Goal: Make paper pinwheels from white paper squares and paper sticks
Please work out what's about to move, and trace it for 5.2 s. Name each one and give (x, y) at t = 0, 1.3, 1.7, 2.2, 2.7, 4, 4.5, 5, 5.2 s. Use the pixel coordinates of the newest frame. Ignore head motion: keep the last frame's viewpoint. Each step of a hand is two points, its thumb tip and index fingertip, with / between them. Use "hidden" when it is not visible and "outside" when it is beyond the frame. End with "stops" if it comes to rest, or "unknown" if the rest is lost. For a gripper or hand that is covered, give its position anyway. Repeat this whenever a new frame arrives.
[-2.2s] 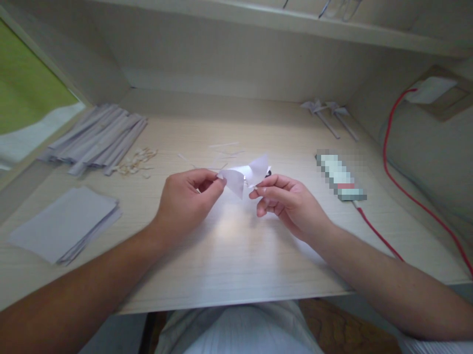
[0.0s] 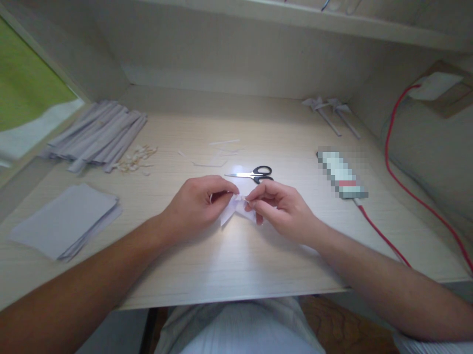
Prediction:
small thin wooden pin: (245, 201) (244, 199) (244, 199) (243, 198) (247, 194) stops
right hand: (251, 205)/(249, 204) (252, 202)/(249, 202) (253, 202)/(248, 203) (249, 203)/(245, 202) (250, 191)/(249, 194) (251, 191)/(251, 193) (251, 194)/(251, 199) stops

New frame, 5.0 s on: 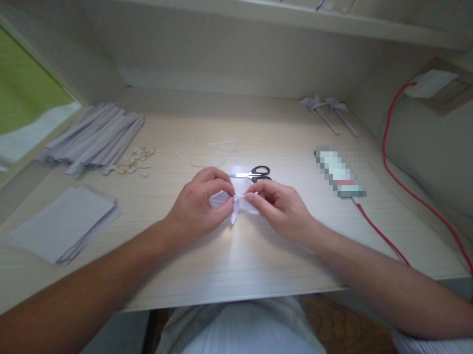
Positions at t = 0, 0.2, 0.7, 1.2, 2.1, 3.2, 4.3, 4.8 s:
white paper pinwheel head: (237, 205) (236, 203) (241, 181) (241, 178) (245, 188) (250, 196) (246, 195) (243, 193)
small thin wooden pin: (242, 195) (242, 194) (256, 174) (257, 181) hidden hidden hidden hidden
left hand: (231, 197)/(236, 199) (231, 195)/(236, 195) (214, 174)/(209, 183) (237, 187)/(243, 192) (239, 193)/(247, 195) (236, 207)/(244, 200) (237, 202)/(244, 195) (237, 195)/(236, 194)
right hand: (247, 196)/(246, 202) (246, 194)/(246, 201) (260, 174)/(258, 181) (260, 183)/(257, 187) (257, 195)/(255, 194) (257, 202)/(253, 206) (253, 196)/(256, 212) (255, 195)/(254, 200)

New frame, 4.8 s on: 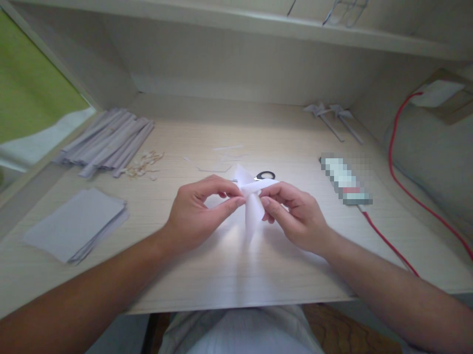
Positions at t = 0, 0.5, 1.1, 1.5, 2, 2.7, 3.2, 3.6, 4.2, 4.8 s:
right hand: (262, 201)/(261, 206) (262, 197)/(259, 201) (255, 193)/(256, 202) (255, 191)/(257, 204) (254, 192)/(255, 201) (254, 197)/(256, 203) (251, 198)/(255, 205) (251, 198)/(256, 209) (253, 200)/(258, 212) (263, 200)/(264, 207)

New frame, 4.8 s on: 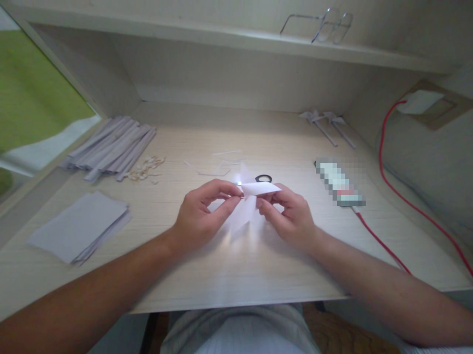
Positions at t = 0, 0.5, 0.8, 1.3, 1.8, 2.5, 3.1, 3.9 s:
white paper pinwheel head: (248, 200) (248, 201) (250, 200) (251, 211) (249, 213) (249, 214) (246, 202) (245, 203)
left hand: (239, 201)/(242, 194) (241, 207)/(248, 207) (244, 207)/(251, 207) (248, 218)/(255, 220) (251, 225)/(258, 220) (251, 225)/(257, 219) (248, 208)/(249, 207) (247, 212)/(244, 212)
right hand: (259, 201)/(260, 208) (258, 210)/(258, 212) (272, 196)/(272, 188) (255, 208)/(258, 212) (250, 211)/(260, 210) (249, 212)/(253, 198) (257, 207)/(255, 202) (257, 208)/(257, 208)

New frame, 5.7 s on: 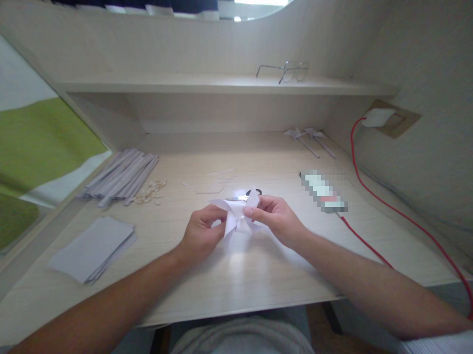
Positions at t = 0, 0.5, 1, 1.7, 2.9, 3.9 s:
white paper pinwheel head: (238, 213) (235, 213) (237, 213) (240, 218) (240, 213) (258, 190)
white rolled paper stick: hidden hidden hidden hidden (147, 147) (238, 192)
left hand: (239, 224)/(238, 222) (235, 216)/(237, 218) (233, 221)/(241, 222) (216, 221)/(226, 217) (153, 150)/(147, 150) (231, 205)/(236, 197)
right hand: (242, 212)/(248, 215) (245, 216)/(244, 217) (244, 218)/(243, 222) (242, 217)/(237, 217) (243, 213)/(241, 213) (261, 189)/(260, 192)

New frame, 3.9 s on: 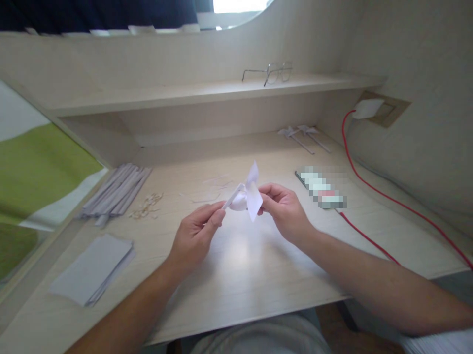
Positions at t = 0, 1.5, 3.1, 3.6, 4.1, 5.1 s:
white paper pinwheel head: (250, 195) (177, 170) hidden (308, 131) (301, 135) (301, 135)
white rolled paper stick: (231, 199) (214, 222) hidden hidden (315, 149) (315, 149)
left hand: (225, 213)/(230, 204) (206, 204)/(203, 194) (234, 214)/(237, 213) (233, 215)/(237, 214) (157, 236)/(153, 235) (115, 261)/(118, 259)
right hand: (252, 194)/(252, 197) (229, 234)/(228, 227) unknown

